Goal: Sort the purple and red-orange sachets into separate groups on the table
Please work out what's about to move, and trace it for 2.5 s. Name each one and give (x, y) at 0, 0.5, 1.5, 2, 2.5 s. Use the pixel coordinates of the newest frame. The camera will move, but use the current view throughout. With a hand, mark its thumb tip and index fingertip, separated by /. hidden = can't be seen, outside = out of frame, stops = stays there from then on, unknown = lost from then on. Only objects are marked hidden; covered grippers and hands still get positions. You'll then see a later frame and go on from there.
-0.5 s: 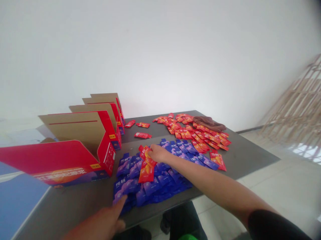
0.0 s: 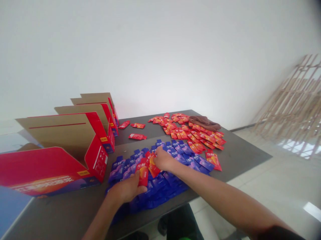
red-orange sachet: (214, 161) (214, 161) (214, 161) (212, 158) (207, 149)
right hand: (156, 161)/(155, 156) (154, 166)/(150, 162) (199, 143)/(202, 142) (210, 157)/(216, 153) (200, 145)/(199, 138)

